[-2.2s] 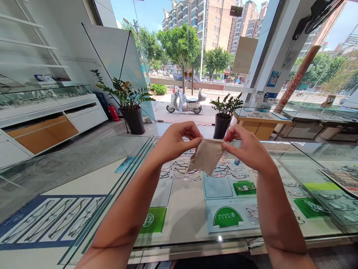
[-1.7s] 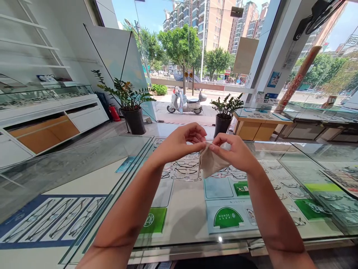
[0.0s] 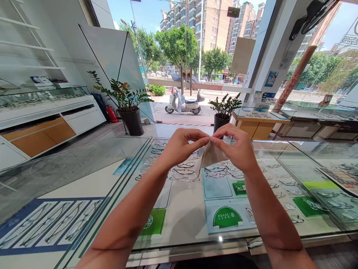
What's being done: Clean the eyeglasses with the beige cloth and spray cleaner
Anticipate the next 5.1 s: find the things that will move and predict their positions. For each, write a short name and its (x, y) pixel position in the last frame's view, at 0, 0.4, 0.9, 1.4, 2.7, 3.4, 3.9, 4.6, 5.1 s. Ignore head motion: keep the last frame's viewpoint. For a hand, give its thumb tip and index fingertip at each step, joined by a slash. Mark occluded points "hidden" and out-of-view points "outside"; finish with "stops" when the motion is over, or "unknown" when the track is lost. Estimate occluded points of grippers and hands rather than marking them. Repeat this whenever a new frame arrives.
beige cleaning cloth: (211, 155) (213, 156) (212, 157) (201, 150) (196, 208) (189, 211) stops
small white spray bottle: (236, 154) (236, 154) (236, 154) (236, 154) (236, 154) (239, 150) (222, 144) (177, 125) (178, 133)
thin wire-frame eyeglasses: hidden hidden hidden hidden hidden (264, 182) (271, 173) (207, 139) (200, 132)
left hand: (213, 140)/(211, 143) (213, 140)/(212, 142) (213, 140)/(212, 142) (206, 130)/(202, 133) (187, 189)/(188, 189) (246, 160)/(238, 149) (230, 145)/(230, 142) (166, 104)/(186, 127) (169, 107)/(183, 134)
right hand: (211, 137)/(213, 140) (211, 138)/(212, 140) (212, 137)/(214, 139) (211, 138)/(212, 143) (255, 179)/(256, 181) (259, 183)/(260, 186) (272, 166)/(267, 166) (204, 122)/(203, 130) (200, 129)/(199, 135)

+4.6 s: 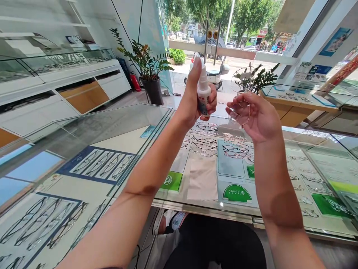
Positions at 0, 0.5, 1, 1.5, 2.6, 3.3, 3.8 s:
small white spray bottle: (204, 91) (205, 102) (210, 105) hidden (128, 126) stops
thin wire-frame eyeglasses: (241, 112) (234, 101) (230, 101) (241, 106) (301, 122) (329, 165) (329, 176)
left hand: (198, 54)/(215, 95) (200, 62)/(211, 103) (220, 88)/(210, 108) (228, 102)/(213, 117) (138, 133)/(107, 123) (183, 217)/(186, 215) (171, 211)/(173, 211)
right hand: (244, 87)/(237, 101) (234, 98)/(231, 106) (228, 101)/(225, 108) (242, 96)/(239, 100) (308, 122)/(302, 124) (354, 157)/(343, 158) (345, 177)/(323, 175)

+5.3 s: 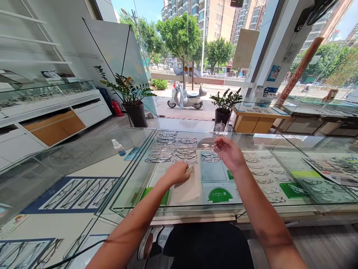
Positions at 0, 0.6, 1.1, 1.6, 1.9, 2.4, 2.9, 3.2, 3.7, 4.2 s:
beige cleaning cloth: (187, 187) (197, 132) (204, 130) (204, 135) (205, 133) (205, 133) (207, 132) (206, 132) (206, 132) (199, 129)
thin wire-frame eyeglasses: (219, 136) (213, 117) (213, 117) (210, 116) stops
left hand: (188, 176)/(187, 174) (197, 121)/(197, 125) (206, 124)/(208, 132) (210, 126)/(207, 131) (212, 131)/(211, 130) (209, 122)/(211, 128) (214, 132)/(212, 130) (212, 125)/(212, 124) (214, 128)/(212, 127) (198, 114)/(201, 123)
right hand: (222, 138)/(219, 140) (214, 114)/(212, 116) (212, 115)/(211, 118) (208, 115)/(206, 120) (210, 115)/(207, 119) (209, 116)/(208, 119) (212, 116)/(210, 121) (210, 118)/(208, 122) (210, 117)/(208, 121) (212, 116)/(211, 119)

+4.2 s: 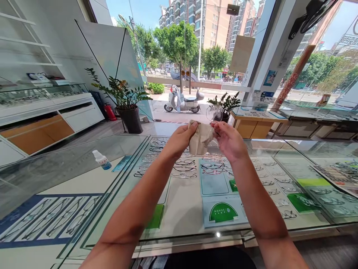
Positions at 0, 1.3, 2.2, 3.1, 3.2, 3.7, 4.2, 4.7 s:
beige cleaning cloth: (200, 139) (196, 136) (196, 134) (199, 148) (201, 145) (208, 145) (208, 146) (205, 152)
thin wire-frame eyeglasses: (213, 122) (205, 139) (211, 123) (215, 124) (216, 126) (217, 124) (215, 124) (209, 124)
left hand: (201, 121)/(203, 132) (197, 119)/(198, 131) (193, 116)/(198, 122) (203, 133)/(195, 132) (203, 130)/(195, 130) (212, 132)/(208, 133) (210, 130)/(208, 129) (211, 138)/(211, 143)
right hand: (218, 123)/(216, 127) (203, 135)/(202, 139) (215, 124)/(214, 125) (219, 123)/(217, 125) (219, 122)/(216, 124) (217, 122)/(216, 123) (216, 122)/(215, 124) (213, 124)/(210, 127)

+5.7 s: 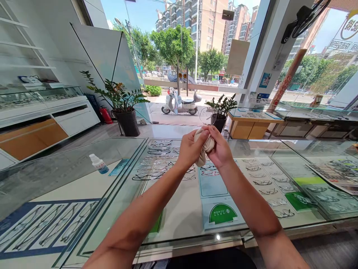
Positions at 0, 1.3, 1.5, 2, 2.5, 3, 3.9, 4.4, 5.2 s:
beige cleaning cloth: (204, 146) (195, 136) (195, 140) (194, 142) (192, 139) (198, 135) (196, 137) (178, 131) (173, 131)
thin wire-frame eyeglasses: (207, 126) (203, 138) (202, 138) (202, 139) (199, 137) (211, 132) (213, 142) (207, 121) (203, 119)
left hand: (211, 131)/(209, 136) (194, 121)/(202, 128) (202, 132)/(203, 129) (200, 130)/(200, 129) (192, 116)/(196, 127) (199, 126)/(198, 130) (212, 145)/(204, 119) (198, 130)/(175, 104) (192, 125)/(173, 101)
right hand: (209, 126)/(207, 129) (203, 136)/(202, 139) (205, 135)/(203, 139) (203, 136)/(202, 140) (199, 136)/(198, 141) (214, 126)/(212, 129) (218, 135)/(220, 145) (224, 136)/(236, 110) (218, 131)/(236, 109)

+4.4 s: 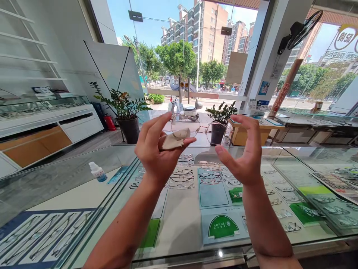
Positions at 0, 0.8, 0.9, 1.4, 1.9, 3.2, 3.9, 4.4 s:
left hand: (195, 139)/(172, 115) (188, 134)/(169, 112) (188, 133)/(169, 112) (188, 133)/(172, 115) (191, 135)/(169, 115) (189, 131)/(173, 116) stops
right hand: (219, 145)/(230, 120) (213, 140)/(230, 119) stops

